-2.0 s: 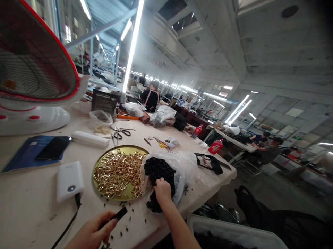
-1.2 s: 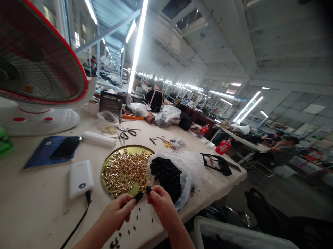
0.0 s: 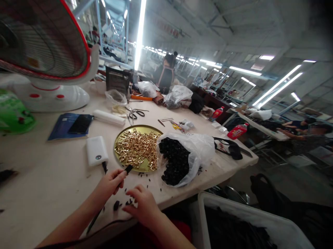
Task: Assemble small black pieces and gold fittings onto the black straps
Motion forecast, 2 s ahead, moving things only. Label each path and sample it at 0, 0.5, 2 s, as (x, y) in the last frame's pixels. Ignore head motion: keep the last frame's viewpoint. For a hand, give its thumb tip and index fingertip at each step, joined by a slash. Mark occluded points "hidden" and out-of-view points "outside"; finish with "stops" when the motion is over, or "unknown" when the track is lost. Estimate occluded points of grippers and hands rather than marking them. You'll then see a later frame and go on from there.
black strap: (128, 169) (128, 178) (140, 194)
small black piece: (117, 205) (136, 187) (144, 191)
left hand: (128, 172)/(126, 178) (128, 181)/(125, 187) (141, 193)/(137, 201)
right hand: (124, 209)/(125, 196) (131, 191)/(132, 189) (147, 177)/(142, 188)

